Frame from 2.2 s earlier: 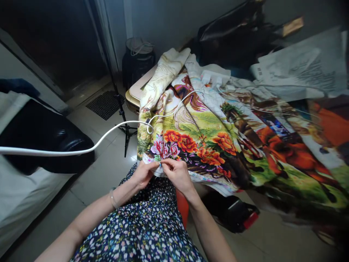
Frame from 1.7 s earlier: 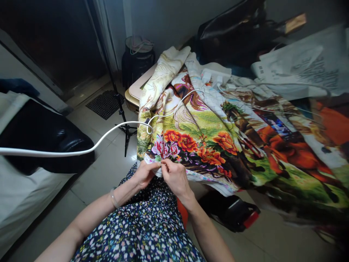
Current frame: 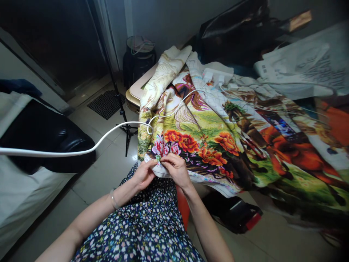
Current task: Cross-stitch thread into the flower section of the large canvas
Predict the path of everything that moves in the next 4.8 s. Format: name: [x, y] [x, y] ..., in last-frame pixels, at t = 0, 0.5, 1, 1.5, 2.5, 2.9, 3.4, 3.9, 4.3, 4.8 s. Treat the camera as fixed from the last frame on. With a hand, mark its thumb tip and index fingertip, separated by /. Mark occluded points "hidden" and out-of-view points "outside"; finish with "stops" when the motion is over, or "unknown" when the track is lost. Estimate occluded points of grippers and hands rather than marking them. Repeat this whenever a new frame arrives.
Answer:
needle with green thread: [160, 160] [160, 160] [160, 161] [161, 177] [159, 161] [159, 161] [159, 160] [159, 160] [157, 158] [195, 151]
right hand: [163, 160]/[159, 163] [163, 161]/[159, 162] [164, 160]/[160, 161] [166, 180]/[163, 183] [163, 163]/[157, 162] [163, 163]/[156, 162] [163, 161]/[158, 162] [162, 160]/[159, 162] [159, 158]/[156, 159] [202, 143]/[201, 145]

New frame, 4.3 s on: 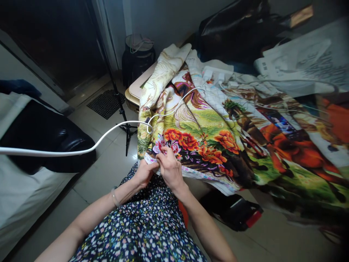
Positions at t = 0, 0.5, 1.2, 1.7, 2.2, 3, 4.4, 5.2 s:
needle with green thread: [157, 156] [195, 149] [169, 160] [163, 161] [162, 163] [163, 161] [161, 163] [160, 162]
right hand: [159, 157]/[156, 158] [201, 142]/[200, 144] [171, 157]/[171, 160] [166, 163]/[161, 163] [165, 163]/[161, 163] [166, 163]/[161, 163] [163, 163]/[160, 165] [162, 163]/[160, 164]

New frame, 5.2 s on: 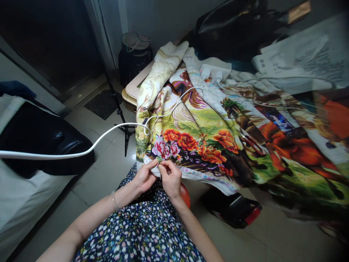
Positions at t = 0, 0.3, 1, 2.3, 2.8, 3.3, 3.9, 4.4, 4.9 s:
needle with green thread: [159, 164] [159, 164] [159, 163] [163, 155] [215, 148] [171, 157] [160, 160] stops
left hand: [159, 160]/[159, 160] [159, 160]/[159, 161] [159, 160]/[159, 160] [159, 161]/[159, 155] stops
right hand: [161, 164]/[159, 166] [161, 164]/[159, 165] [161, 164]/[159, 165] [165, 157]/[162, 155] [222, 146]/[218, 147] [172, 158]/[172, 158] [163, 162]/[159, 161] stops

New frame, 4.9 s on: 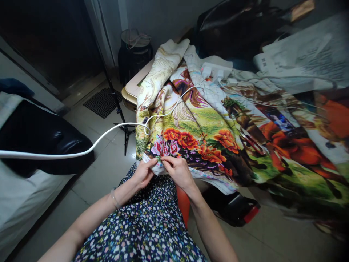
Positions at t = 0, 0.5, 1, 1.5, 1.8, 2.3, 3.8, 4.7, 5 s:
needle with green thread: [160, 159] [160, 159] [159, 158] [160, 157] [157, 157] [200, 151] [160, 161] stops
right hand: [164, 160]/[158, 159] [163, 159]/[158, 160] [162, 158]/[159, 160] [164, 159]/[159, 158] [160, 156]/[156, 158] [206, 145]/[206, 148] [163, 162]/[160, 163] stops

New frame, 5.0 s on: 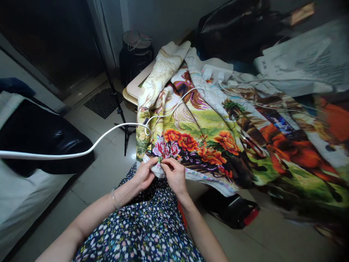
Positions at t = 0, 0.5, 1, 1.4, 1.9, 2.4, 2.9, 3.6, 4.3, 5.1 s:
needle with green thread: [161, 162] [161, 162] [162, 159] [157, 158] [157, 158] [303, 223] [160, 159] [159, 159] [159, 158] [194, 149]
left hand: [159, 158]/[157, 159] [159, 157]/[157, 158] [160, 159]/[159, 158] [161, 162]/[158, 156] [160, 162]/[158, 156] [161, 162]/[158, 154] [157, 158]/[156, 156] [157, 158]/[156, 154] [157, 158]/[157, 156] [160, 160]/[159, 152]
right hand: [163, 163]/[160, 164] [163, 163]/[160, 164] [163, 161]/[163, 159] [159, 158]/[157, 158] [158, 157]/[157, 159] [288, 207]/[277, 207] [164, 161]/[159, 161] [163, 160]/[157, 160] [162, 158]/[158, 160] [199, 143]/[196, 147]

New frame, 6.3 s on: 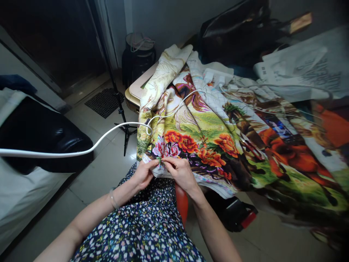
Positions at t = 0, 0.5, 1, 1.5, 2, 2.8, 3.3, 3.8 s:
needle with green thread: [161, 160] [161, 158] [161, 159] [158, 158] [264, 167] [161, 161] stops
right hand: [165, 161]/[159, 160] [165, 159]/[161, 159] [164, 160]/[160, 162] [161, 159]/[156, 157] [250, 160]/[240, 162] [166, 162]/[159, 161] [164, 161]/[159, 162] [163, 160]/[159, 162]

